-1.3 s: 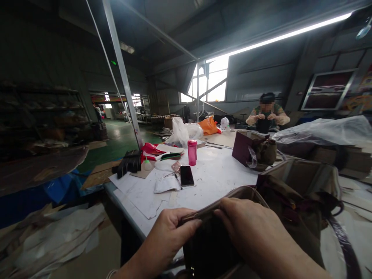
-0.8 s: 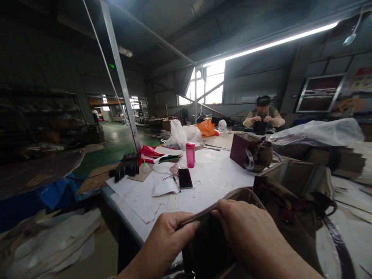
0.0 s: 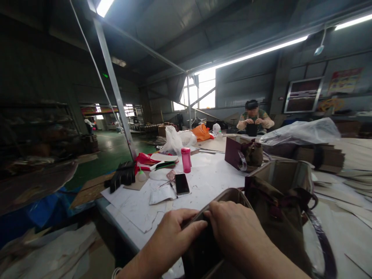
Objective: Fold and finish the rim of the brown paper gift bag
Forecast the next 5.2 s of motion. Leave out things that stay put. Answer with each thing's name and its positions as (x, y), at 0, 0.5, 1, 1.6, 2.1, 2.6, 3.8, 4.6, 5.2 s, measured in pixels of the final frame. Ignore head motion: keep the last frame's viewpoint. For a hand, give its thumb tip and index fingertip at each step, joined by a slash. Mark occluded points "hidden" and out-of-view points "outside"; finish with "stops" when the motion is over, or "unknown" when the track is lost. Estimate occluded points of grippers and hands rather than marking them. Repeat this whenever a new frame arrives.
brown gift bag: (214, 236) (221, 237) (221, 234) (226, 242) (224, 252) (228, 249) (237, 258) (227, 264) (226, 259)
left hand: (205, 225)/(210, 226) (202, 219)/(199, 237) (204, 219)/(203, 235) (219, 226)/(214, 235) (219, 214)/(223, 223) (223, 214)/(223, 224) (228, 219)/(243, 223) (230, 229)/(248, 233) (229, 226)/(235, 232)
right hand: (212, 211)/(213, 220) (228, 207)/(229, 213) (224, 202)/(225, 208) (226, 205)/(224, 206) (242, 206)/(237, 207) (240, 202)/(237, 195) (268, 230)/(262, 238) (244, 220)/(236, 216) (246, 214)/(235, 201)

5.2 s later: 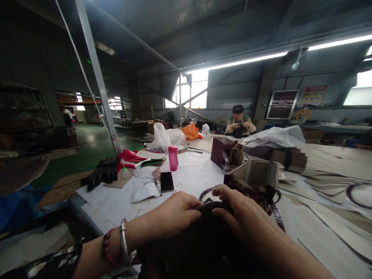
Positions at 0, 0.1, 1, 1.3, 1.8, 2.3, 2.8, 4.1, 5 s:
brown gift bag: (198, 248) (197, 247) (201, 249) (203, 248) (207, 246) (212, 242) (217, 245) (230, 246) (231, 241)
left hand: (203, 219)/(209, 224) (202, 218)/(206, 225) (202, 217)/(205, 226) (203, 220)/(208, 226) (207, 224)/(209, 230) (220, 215)/(228, 217) (216, 213)/(226, 221) (230, 206)/(241, 216) (233, 200)/(239, 211)
right hand: (219, 207)/(212, 196) (219, 209)/(215, 205) (217, 222)/(214, 225) (217, 212)/(217, 215) (218, 207)/(219, 210) (224, 209)/(223, 202) (236, 218)/(237, 222) (243, 224)/(238, 213) (254, 222)/(257, 230)

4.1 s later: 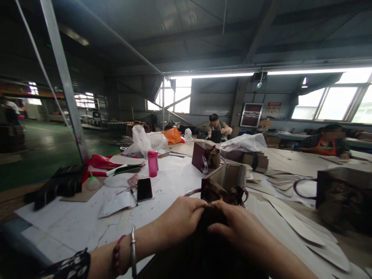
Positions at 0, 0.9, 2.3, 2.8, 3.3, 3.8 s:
brown gift bag: (202, 250) (203, 244) (209, 255) (228, 233) (225, 270) outside
left hand: (203, 210)/(213, 217) (207, 203)/(212, 213) (208, 201)/(212, 205) unknown
right hand: (215, 225)/(211, 215) (225, 222)/(227, 229) (233, 216)/(223, 207) (227, 220)/(224, 218) (245, 239)/(248, 226) (253, 238)/(258, 252)

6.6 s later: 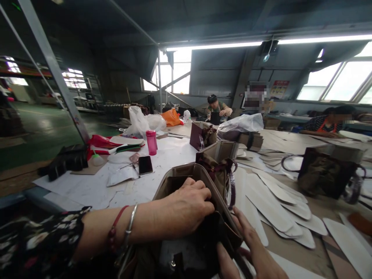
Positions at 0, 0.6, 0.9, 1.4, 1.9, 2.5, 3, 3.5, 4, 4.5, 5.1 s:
brown gift bag: (189, 229) (189, 225) (189, 223) (194, 222) (198, 216) (195, 217) (197, 213) (196, 210) (197, 210) stops
left hand: (206, 215)/(207, 216) (209, 192)/(208, 194) (210, 190)/(206, 193) (215, 187)/(211, 191) (217, 186)/(214, 190) (206, 174)/(201, 177) (208, 171)/(202, 174) (208, 171)/(202, 173) (209, 170)/(204, 173) (204, 169)/(204, 170) (202, 166)/(204, 167)

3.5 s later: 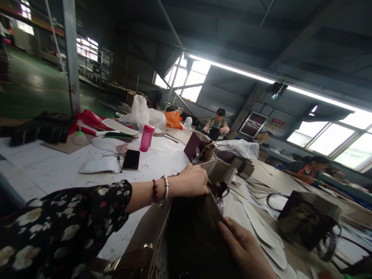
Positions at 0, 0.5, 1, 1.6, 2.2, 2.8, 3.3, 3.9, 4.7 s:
brown gift bag: (185, 234) (186, 235) (188, 235) (187, 236) (186, 233) (188, 232) (180, 238) (159, 229) (156, 214)
left hand: (207, 191)/(201, 192) (209, 190)/(202, 192) (203, 188)/(202, 188) (202, 184)/(202, 185) (204, 186)/(202, 186) (200, 185)/(199, 181) (146, 251)/(145, 188) (131, 198)/(139, 192) (128, 199)/(133, 201)
right hand: (218, 224)/(212, 226) (212, 205)/(209, 214) (212, 197)/(209, 203) (209, 194)/(205, 196) (208, 189)/(211, 200) (210, 190)/(208, 198) (205, 188)/(203, 198) (198, 204)/(196, 188) (181, 182)/(182, 181)

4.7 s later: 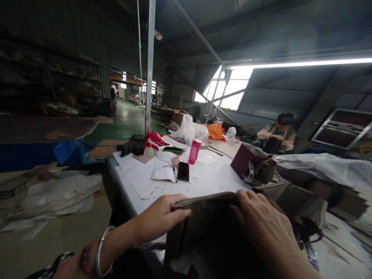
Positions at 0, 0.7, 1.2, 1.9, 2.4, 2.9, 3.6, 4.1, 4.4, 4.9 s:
brown gift bag: (215, 236) (212, 233) (217, 231) (224, 242) (228, 245) (233, 247) (235, 250) (231, 250) (236, 255) (240, 253)
left hand: (191, 213)/(193, 215) (190, 208)/(190, 212) (191, 210)/(193, 211) (195, 215)/(197, 216) (198, 218)/(195, 220) (199, 222)/(196, 231) (205, 226)/(208, 223) (199, 229)/(203, 216) (202, 229)/(203, 227) (201, 223)/(200, 230)
right hand: (238, 205)/(239, 205) (223, 219)/(221, 212) (228, 230)/(214, 230) (227, 219)/(225, 225) (226, 214)/(225, 224) (227, 215)/(226, 223) (229, 213)/(228, 223) (230, 219)/(230, 228) (233, 230)/(231, 239) (234, 239)/(222, 231)

